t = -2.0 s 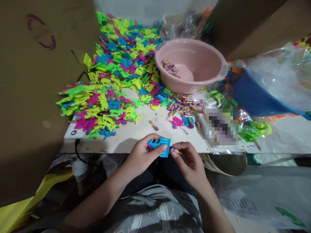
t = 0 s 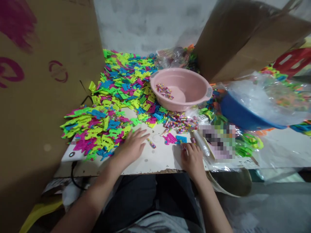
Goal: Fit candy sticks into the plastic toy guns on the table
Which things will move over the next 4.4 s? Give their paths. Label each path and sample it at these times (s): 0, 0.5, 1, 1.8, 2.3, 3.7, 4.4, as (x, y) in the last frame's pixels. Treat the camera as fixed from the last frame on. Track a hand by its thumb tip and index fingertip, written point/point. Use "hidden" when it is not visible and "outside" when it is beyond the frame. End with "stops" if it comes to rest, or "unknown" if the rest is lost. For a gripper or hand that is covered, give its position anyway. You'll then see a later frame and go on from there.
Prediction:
pink plastic toy gun: (170, 138) (172, 136) (168, 151) (153, 173) (149, 177) (144, 180) (144, 180)
colorful candy stick: (185, 149) (180, 162) (175, 156) (166, 173) (163, 177) (159, 183) (158, 181)
left hand: (142, 142)/(148, 135) (172, 142)/(170, 135) (164, 156)/(163, 150) (162, 169)/(161, 165) (158, 173)/(156, 168) (153, 176)/(153, 174) (152, 174)/(152, 173)
right hand: (183, 150)/(180, 146) (177, 162)/(178, 162) (173, 160)/(170, 155) (169, 174)/(166, 173) (168, 179)/(166, 182) (155, 191)/(156, 188) (149, 194)/(154, 182)

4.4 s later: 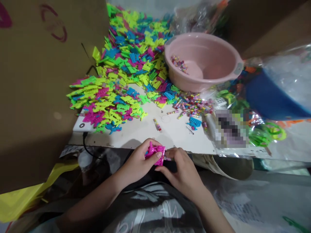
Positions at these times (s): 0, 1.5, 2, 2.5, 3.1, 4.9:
pink plastic toy gun: (155, 154) (85, 71) (85, 71) (85, 71) hidden hidden
colorful candy stick with yellow tip: (157, 125) (170, 136) (169, 135) (167, 134) (167, 133) (166, 132)
bunch of neon plastic toy guns: (148, 79) hidden (151, 88) (154, 90) (163, 97) hidden
right hand: (157, 167)/(163, 157) (169, 139)/(168, 137) (168, 139)/(166, 139) (167, 140)/(165, 139) stops

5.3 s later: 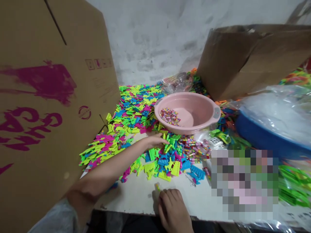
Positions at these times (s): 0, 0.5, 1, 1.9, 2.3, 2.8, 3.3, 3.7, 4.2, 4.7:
colorful candy stick with yellow tip: (158, 188) (157, 188) (157, 188) (165, 183) (170, 201) (172, 213) (155, 224) (162, 229) outside hidden
yellow plastic toy gun: hidden hidden hidden hidden hidden (153, 212) (143, 218) (144, 216) (142, 225) (101, 160)
bunch of neon plastic toy guns: (164, 154) (156, 153) (159, 150) (168, 153) stops
left hand: (169, 143)/(169, 139) (148, 137)/(147, 136) (153, 140)/(152, 140) (170, 167)/(175, 159) (147, 175)/(152, 163) (155, 207)/(152, 179) (146, 210)/(148, 205) (147, 215)/(147, 211) (145, 222)/(146, 221) (107, 159)/(110, 153)
right hand: (163, 200)/(157, 198) (163, 199)/(158, 197) (162, 199)/(157, 198) (164, 183)/(163, 185) (171, 198)/(170, 195) (172, 216)/(165, 204) (156, 227)/(158, 227) (157, 228)/(159, 232) outside (201, 182)/(197, 173)

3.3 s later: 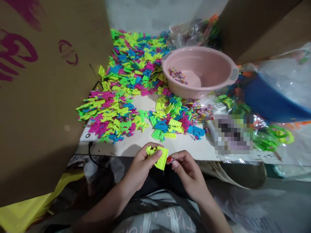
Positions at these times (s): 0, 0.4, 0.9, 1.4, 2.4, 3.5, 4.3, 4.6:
yellow plastic toy gun: (159, 157) (159, 156) (160, 160) (108, 111) hidden hidden hidden hidden
blue plastic toy gun: (161, 126) (161, 126) (161, 126) (161, 126) (164, 124) (164, 152) (161, 152) (161, 158)
colorful candy stick: hidden hidden hidden hidden (198, 143) (174, 157) (175, 158) (174, 160)
left hand: (164, 151)/(161, 149) (161, 155)/(161, 153) (165, 158)/(162, 159) (115, 110)/(116, 106) (162, 128)/(164, 125) (173, 152)/(164, 145) (163, 153)/(160, 149) (162, 158)/(162, 157)
right hand: (173, 161)/(171, 162) (171, 163)/(172, 165) (171, 166)/(174, 172) (204, 136)/(201, 130) (198, 147)/(196, 142) (176, 157)/(176, 159) (174, 159)/(174, 160) (176, 161)/(177, 168)

